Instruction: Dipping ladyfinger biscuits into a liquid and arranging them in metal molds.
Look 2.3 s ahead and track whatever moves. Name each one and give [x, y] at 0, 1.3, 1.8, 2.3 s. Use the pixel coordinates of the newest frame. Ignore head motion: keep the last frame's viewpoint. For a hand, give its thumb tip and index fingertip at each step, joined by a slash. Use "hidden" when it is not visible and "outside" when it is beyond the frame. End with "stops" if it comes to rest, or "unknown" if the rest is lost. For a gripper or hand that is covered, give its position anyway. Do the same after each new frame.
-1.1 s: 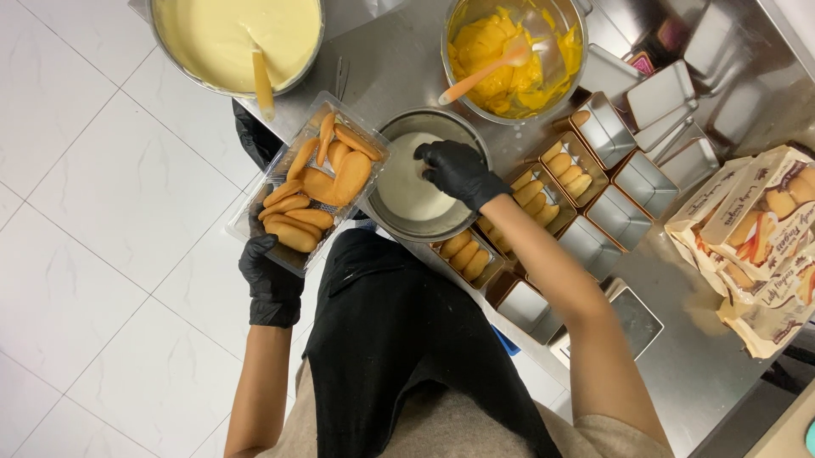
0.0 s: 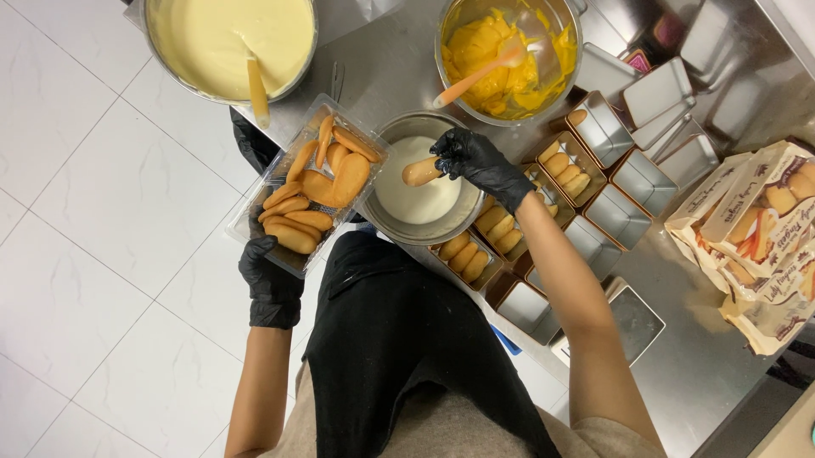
clear plastic tray of ladyfingers: [309, 184] [338, 197] [301, 177] [299, 177]
left hand: [269, 240]/[265, 198] [314, 234]/[300, 186] [268, 235]/[258, 190] [266, 237]/[255, 192]
right hand: [441, 164]/[438, 150] [384, 188]/[366, 168] [426, 173]/[422, 153] [434, 179]/[429, 148]

